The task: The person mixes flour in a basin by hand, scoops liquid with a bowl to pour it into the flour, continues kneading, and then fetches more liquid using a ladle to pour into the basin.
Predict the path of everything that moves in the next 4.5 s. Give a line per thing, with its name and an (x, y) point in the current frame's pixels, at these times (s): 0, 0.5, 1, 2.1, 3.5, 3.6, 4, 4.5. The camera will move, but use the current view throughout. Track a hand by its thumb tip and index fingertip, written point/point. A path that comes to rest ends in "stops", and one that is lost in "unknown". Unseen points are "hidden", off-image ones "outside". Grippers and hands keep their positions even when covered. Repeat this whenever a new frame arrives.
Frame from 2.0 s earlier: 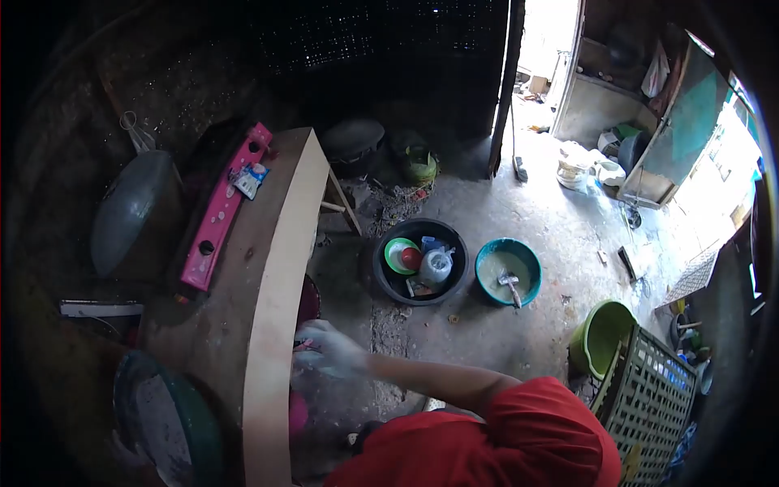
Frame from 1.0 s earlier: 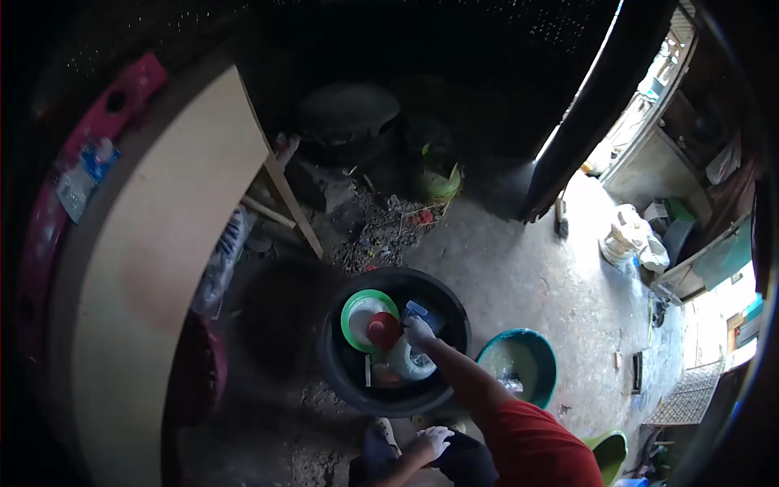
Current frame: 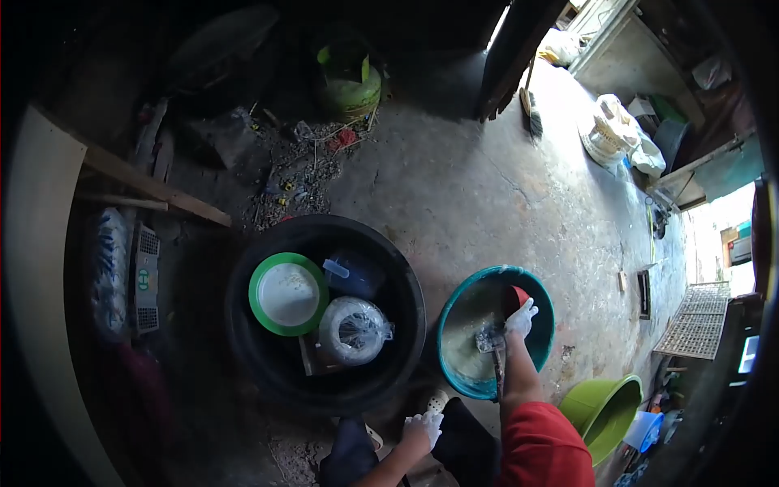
small red bowl: (516, 301) (490, 324) (580, 354) hidden hidden hidden hidden hidden
left hand: (441, 431)/(440, 417) (443, 435)/(444, 425) (345, 483)/(345, 475) unknown
right hand: (520, 310)/(530, 297) (489, 336)/(493, 322) (573, 375)/(570, 358) unknown

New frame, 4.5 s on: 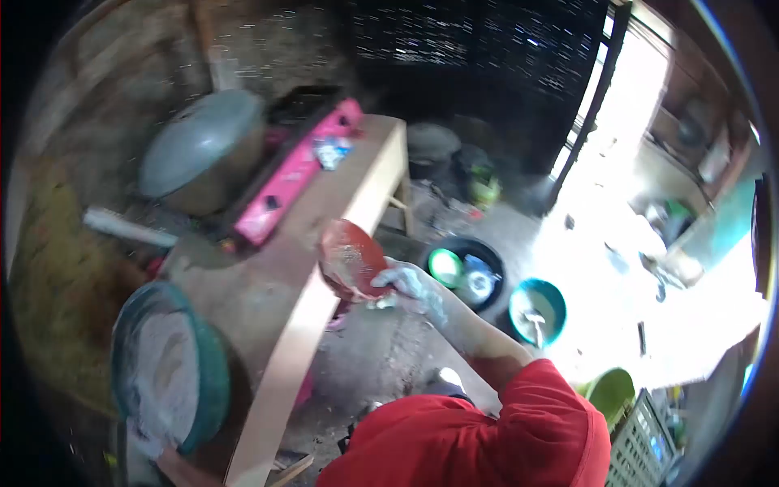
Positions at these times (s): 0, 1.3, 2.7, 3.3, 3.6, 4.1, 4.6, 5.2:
large teal basin of flour: (168, 369) (153, 377) (142, 379) stops
left hand: (138, 423)/(129, 418) (119, 418)/(109, 407) (139, 344)/(155, 351) (130, 360)/(140, 360) (119, 351)/(127, 349) (124, 357)/(128, 353) (125, 361)/(131, 357) (125, 362)/(131, 363)
right hand: (380, 284)/(368, 272) (152, 333)/(152, 334) (124, 357)/(139, 360) (129, 382)/(144, 383) (155, 344)/(173, 343) (133, 344)/(144, 340) (151, 411)/(138, 393) (139, 368)/(138, 364)

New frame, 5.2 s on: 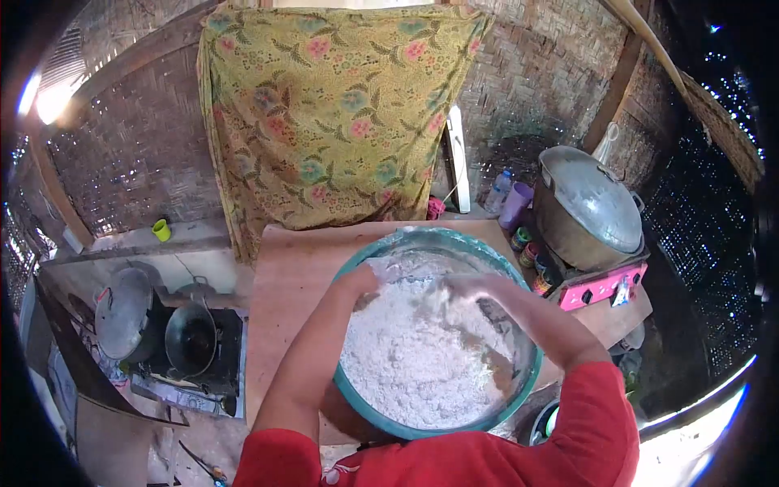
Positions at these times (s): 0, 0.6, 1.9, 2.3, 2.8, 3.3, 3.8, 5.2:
right hand: (440, 316)/(423, 301) (434, 347)/(411, 326) (416, 322)/(414, 309) (398, 359)/(391, 339) (419, 317)/(419, 290) (467, 316)/(470, 313) (462, 310)/(456, 314) (411, 335)/(405, 317)

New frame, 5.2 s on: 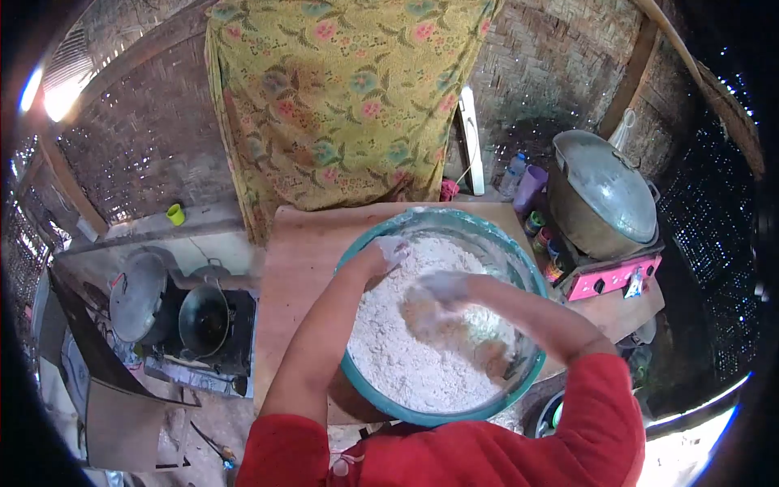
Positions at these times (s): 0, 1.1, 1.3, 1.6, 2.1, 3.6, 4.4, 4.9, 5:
left hand: (407, 255)/(406, 248) (410, 254)/(408, 242) (408, 254)/(405, 243) (410, 252)/(408, 246) (408, 218)/(409, 233) (407, 249)/(406, 247) (405, 252)/(406, 249) (419, 278)/(417, 265) (421, 296)/(420, 278)
right hand: (417, 316)/(412, 298) (454, 319)/(435, 306) (432, 272)/(423, 260) (418, 321)/(414, 314) (364, 315)/(364, 317) (428, 282)/(422, 287) (433, 290)/(429, 295) (425, 363)/(415, 349) (426, 360)/(413, 346)

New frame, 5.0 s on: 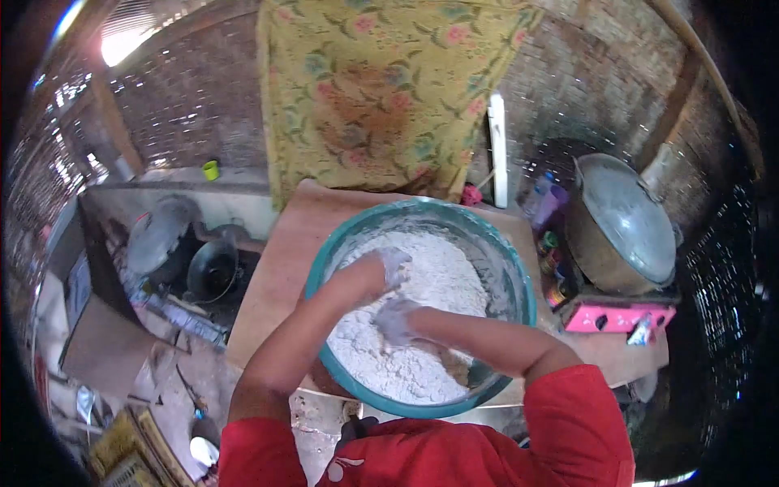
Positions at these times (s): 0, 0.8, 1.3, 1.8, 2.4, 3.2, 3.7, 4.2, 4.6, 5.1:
left hand: (402, 277)/(405, 260) (378, 288)/(381, 262) (405, 345)/(406, 320) (405, 307)/(418, 277) (409, 276)/(404, 271) (425, 278)/(425, 279) (421, 270)/(416, 268) (465, 285)/(460, 283) (401, 277)/(402, 271) (411, 299)/(435, 280)
right hand: (394, 344)/(387, 328) (440, 348)/(425, 346) (440, 319)/(437, 312) (426, 292)/(427, 287) (429, 284)/(426, 291) (447, 300)/(442, 292) (412, 284)/(415, 279) (454, 284)/(451, 289) (389, 292)/(390, 279) (439, 312)/(448, 295)

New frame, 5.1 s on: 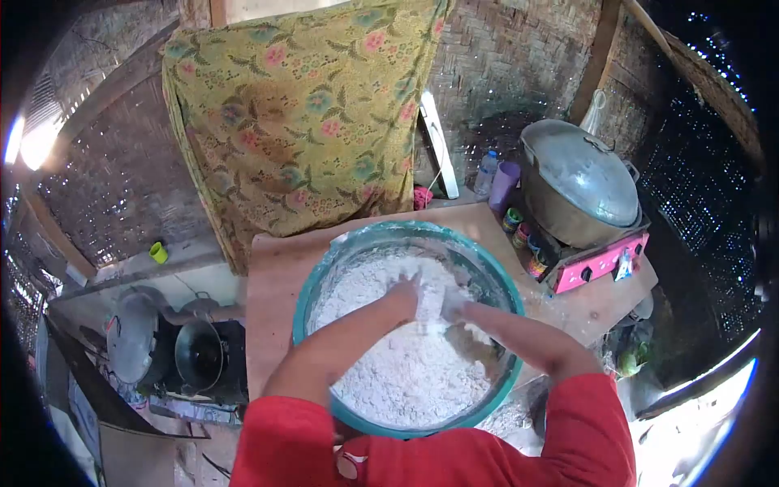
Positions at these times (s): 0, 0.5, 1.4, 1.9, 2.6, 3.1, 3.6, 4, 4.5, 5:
left hand: (408, 325)/(424, 299) (381, 343)/(397, 301) (409, 326)/(417, 307) (431, 334)/(439, 318) (409, 327)/(414, 312) (399, 329)/(406, 305) (390, 320)/(403, 299) (385, 309)/(391, 289) (372, 297)/(374, 280) (363, 288)/(360, 267)
right hand: (440, 328)/(441, 308) (417, 334)/(412, 304) (446, 282)/(418, 317) (431, 313)/(415, 303) (450, 295)/(432, 302) (437, 308)/(429, 302) (457, 404)/(452, 408) (426, 371)/(415, 374) (379, 410)/(366, 408) (393, 369)/(391, 366)

